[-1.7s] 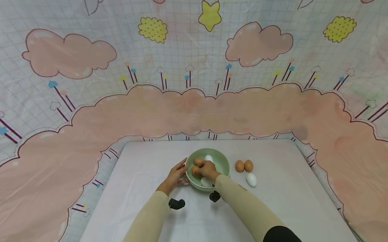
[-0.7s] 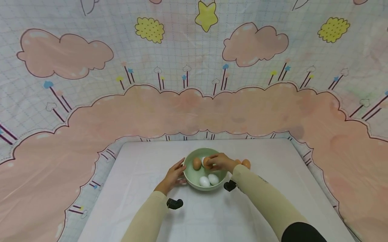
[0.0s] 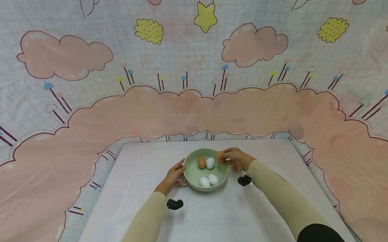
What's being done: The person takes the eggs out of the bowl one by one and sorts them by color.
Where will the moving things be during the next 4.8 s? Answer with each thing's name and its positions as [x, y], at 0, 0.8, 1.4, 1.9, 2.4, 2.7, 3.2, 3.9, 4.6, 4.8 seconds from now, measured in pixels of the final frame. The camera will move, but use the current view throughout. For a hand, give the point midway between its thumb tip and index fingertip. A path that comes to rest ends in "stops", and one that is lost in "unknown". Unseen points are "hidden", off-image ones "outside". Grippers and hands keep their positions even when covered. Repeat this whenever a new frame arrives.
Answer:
brown egg: [221, 157] [238, 156] [252, 159] [256, 164] stops
right hand: [217, 156] [234, 154] [248, 158] [254, 163] [254, 165] [254, 165] [256, 155] [212, 146] [196, 157] [196, 158]

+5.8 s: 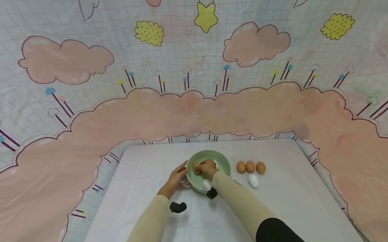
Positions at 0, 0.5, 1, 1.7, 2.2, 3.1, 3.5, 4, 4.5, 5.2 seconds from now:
brown egg: [198, 169] [199, 169] [204, 169] [216, 166] [223, 163] [251, 161] [264, 162] [272, 167] stops
right hand: [195, 167] [195, 167] [199, 167] [214, 163] [221, 160] [248, 159] [261, 161] [269, 167] [270, 168] [269, 158]

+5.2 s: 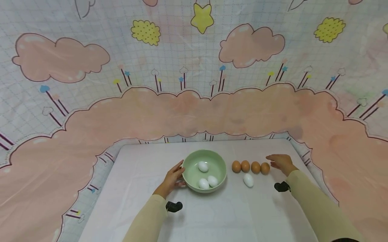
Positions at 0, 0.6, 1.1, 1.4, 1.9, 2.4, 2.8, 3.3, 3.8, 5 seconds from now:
white egg: [203, 166] [203, 166] [203, 166] [202, 166] [202, 166] [203, 166] [206, 168] [212, 167] [219, 168] [256, 177]
right hand: [263, 157] [214, 148] [197, 162] [198, 164] [198, 165] [200, 166] [202, 167] [209, 166] [216, 166] [254, 176]

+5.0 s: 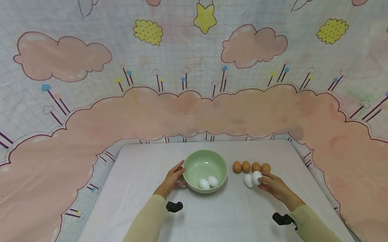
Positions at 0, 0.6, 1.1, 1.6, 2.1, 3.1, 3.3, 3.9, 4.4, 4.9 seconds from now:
right hand: [255, 176] [258, 180] [256, 181] [258, 180] [244, 162] [207, 171] [207, 174] [207, 179] [204, 175] [205, 171]

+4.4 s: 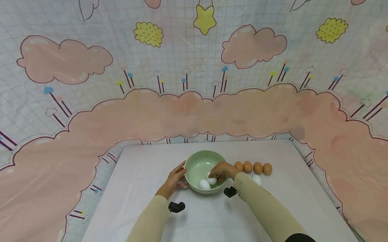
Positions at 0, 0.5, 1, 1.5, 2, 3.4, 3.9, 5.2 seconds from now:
white egg: [212, 179] [212, 174] [217, 173] [226, 172] [237, 171] [267, 181] [267, 183] hidden
right hand: [206, 176] [207, 171] [213, 170] [221, 168] [232, 169] [263, 179] [261, 182] [222, 160]

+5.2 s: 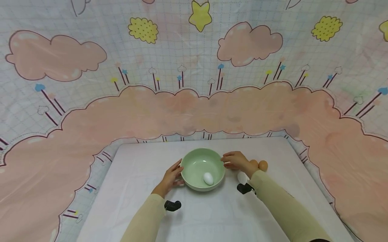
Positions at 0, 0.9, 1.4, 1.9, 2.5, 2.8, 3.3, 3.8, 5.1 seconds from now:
white egg: [209, 179] [209, 179] [208, 179] [207, 179] [206, 174] [206, 172] [206, 169] [211, 166] [236, 166]
right hand: [219, 158] [204, 171] [203, 176] [202, 176] [201, 171] [201, 168] [202, 165] [207, 163] [232, 163]

